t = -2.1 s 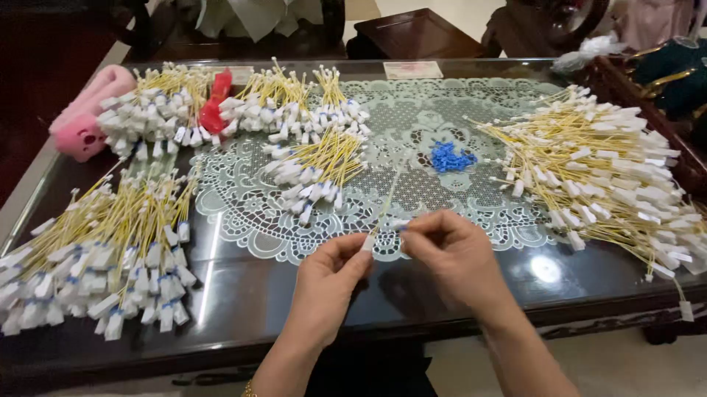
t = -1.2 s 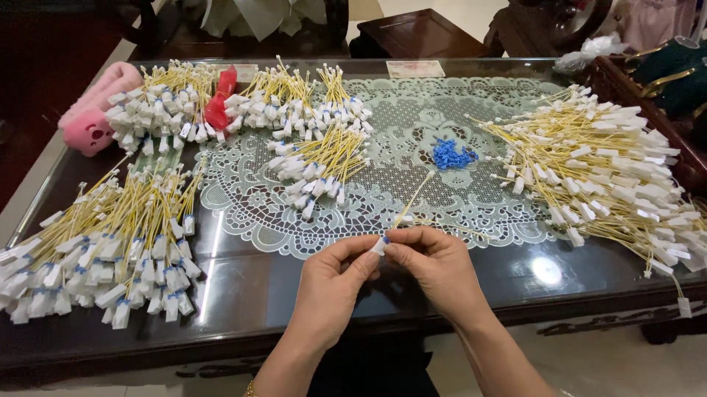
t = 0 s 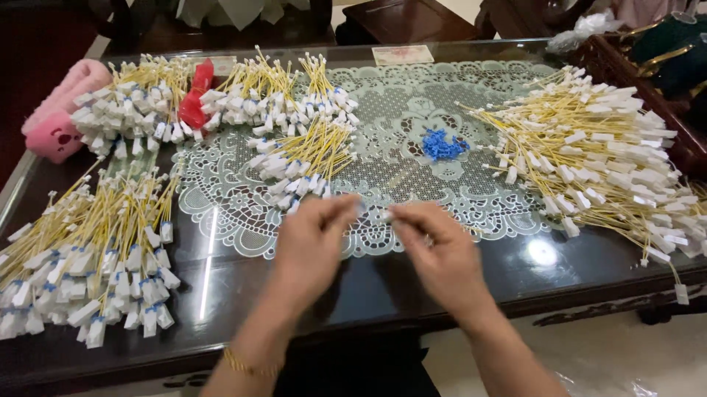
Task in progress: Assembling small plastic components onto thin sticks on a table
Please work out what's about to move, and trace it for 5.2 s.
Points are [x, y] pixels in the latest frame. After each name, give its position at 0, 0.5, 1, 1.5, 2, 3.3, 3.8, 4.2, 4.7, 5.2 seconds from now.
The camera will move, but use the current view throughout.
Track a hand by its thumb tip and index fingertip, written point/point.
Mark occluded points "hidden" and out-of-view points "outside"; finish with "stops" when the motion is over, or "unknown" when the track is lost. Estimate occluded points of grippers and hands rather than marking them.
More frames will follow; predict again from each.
yellow wire with white connector: [429, 218] [418, 211] [396, 221] [388, 227] [386, 221] [352, 258] [363, 262] [363, 258] [366, 260] [365, 252]
left hand: [354, 210]/[356, 199] [340, 179]/[340, 166] [353, 243]/[358, 233] [349, 250]/[357, 241] [352, 246]/[356, 233] [353, 256]/[358, 243] [362, 256]/[372, 244] [368, 246]/[371, 257] [367, 251]/[379, 246] [356, 250]/[363, 240]
right hand: [393, 224]/[389, 211] [410, 212]/[417, 213] [445, 158]/[438, 153] [443, 156]/[434, 152] [434, 176]/[442, 184] [381, 248]/[370, 243] [381, 250]/[380, 220] [376, 257]/[371, 238] [380, 247]/[373, 240] [378, 249]/[374, 239]

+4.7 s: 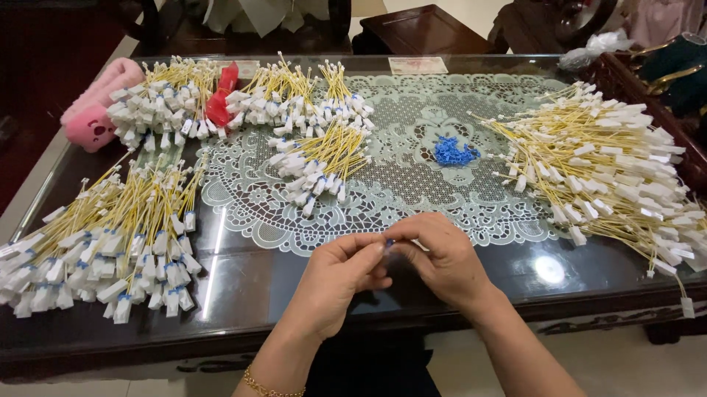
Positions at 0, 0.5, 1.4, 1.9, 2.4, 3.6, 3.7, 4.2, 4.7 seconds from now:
yellow wire with white connector: [387, 247] [385, 242] [381, 238] [345, 161] hidden hidden hidden hidden hidden
left hand: [381, 247]/[392, 243] [371, 246]/[377, 238] [367, 238]/[370, 234] [334, 176]/[334, 171] [295, 142]/[301, 144] [324, 163]/[318, 166] [319, 166]/[317, 170] [321, 158]/[317, 163] [325, 148]/[307, 159]
right hand: [394, 243]/[388, 237] [392, 245]/[389, 236] [390, 254]/[381, 236] [386, 204]/[379, 198] [355, 175]/[362, 185] [372, 149]/[370, 148] [373, 160]/[377, 175] [360, 171]/[361, 185] [351, 165]/[349, 181]

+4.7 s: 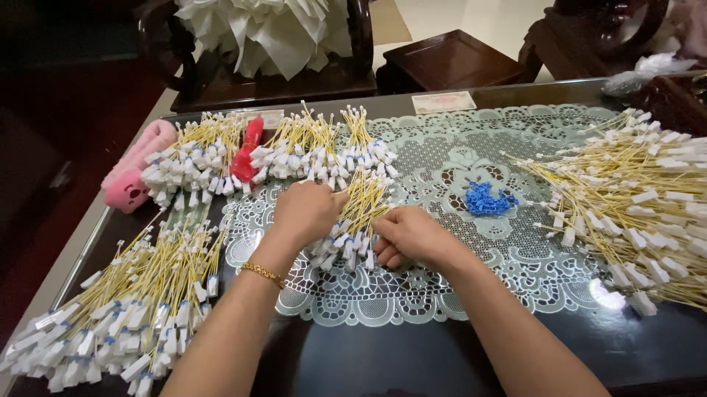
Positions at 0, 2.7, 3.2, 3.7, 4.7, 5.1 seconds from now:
small bundle of blue-clipped yellow wires: [353, 219] [334, 149] [338, 148] [313, 153] [324, 149] [324, 149]
right hand: [374, 222]/[374, 234] [338, 93]/[354, 108] [358, 122]/[365, 126] [327, 124]/[344, 152] [182, 385]/[170, 269] [197, 383]/[176, 266]

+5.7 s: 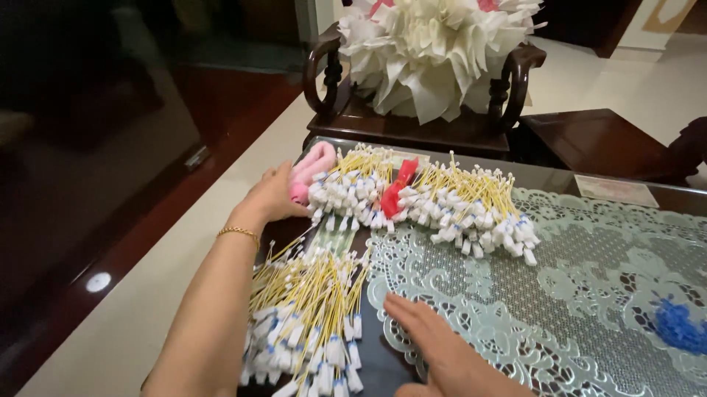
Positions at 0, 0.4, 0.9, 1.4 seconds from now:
pink plush headband: [309, 173] [306, 158] [270, 148] [405, 346]
left hand: [311, 217]/[291, 167] [294, 191]/[286, 153] [293, 174]/[281, 143] outside/[408, 382]
right hand: [400, 395]/[386, 302] [397, 388]/[382, 306] [392, 391]/[390, 311] [440, 373]/[438, 329]

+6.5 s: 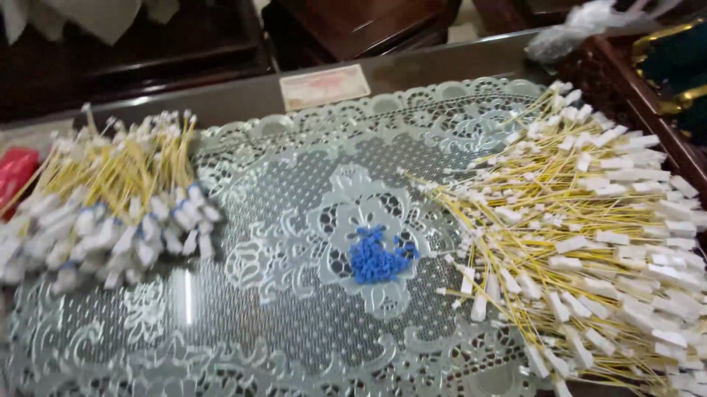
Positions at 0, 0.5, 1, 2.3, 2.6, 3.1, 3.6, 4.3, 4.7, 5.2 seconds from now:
yellow wire with white connector: hidden hidden hidden outside outside [336, 297] [333, 287] [303, 298] [311, 304] [317, 294]

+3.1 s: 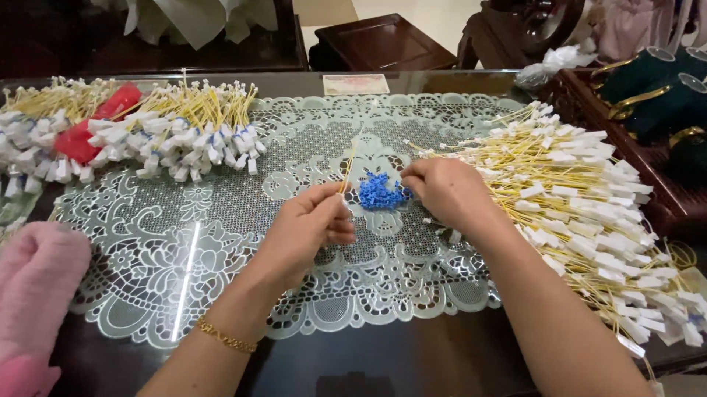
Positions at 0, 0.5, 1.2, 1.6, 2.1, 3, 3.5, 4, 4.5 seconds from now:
yellow wire with white connector: [348, 173] [347, 166] [329, 152] [333, 154] [337, 154] [313, 139] [282, 127] [288, 132] [321, 148]
handful of yellow wires with white connectors: hidden hidden hidden hidden [487, 187] [571, 99] [522, 90] [447, 166] [387, 266]
left hand: [339, 201]/[350, 189] [331, 194]/[333, 190] [312, 191]/[317, 185] [315, 193]/[320, 187] [318, 196]/[323, 189] [297, 187]/[305, 179] [272, 175]/[279, 166] [279, 177]/[284, 170] [301, 186]/[311, 178]
right hand: [406, 183]/[405, 181] [410, 179]/[408, 176] [462, 218]/[491, 195] [489, 185]/[489, 184] [443, 198]/[472, 188] [565, 88]/[560, 124] [510, 67]/[493, 90] [460, 142]/[437, 146] [424, 265]/[406, 256]

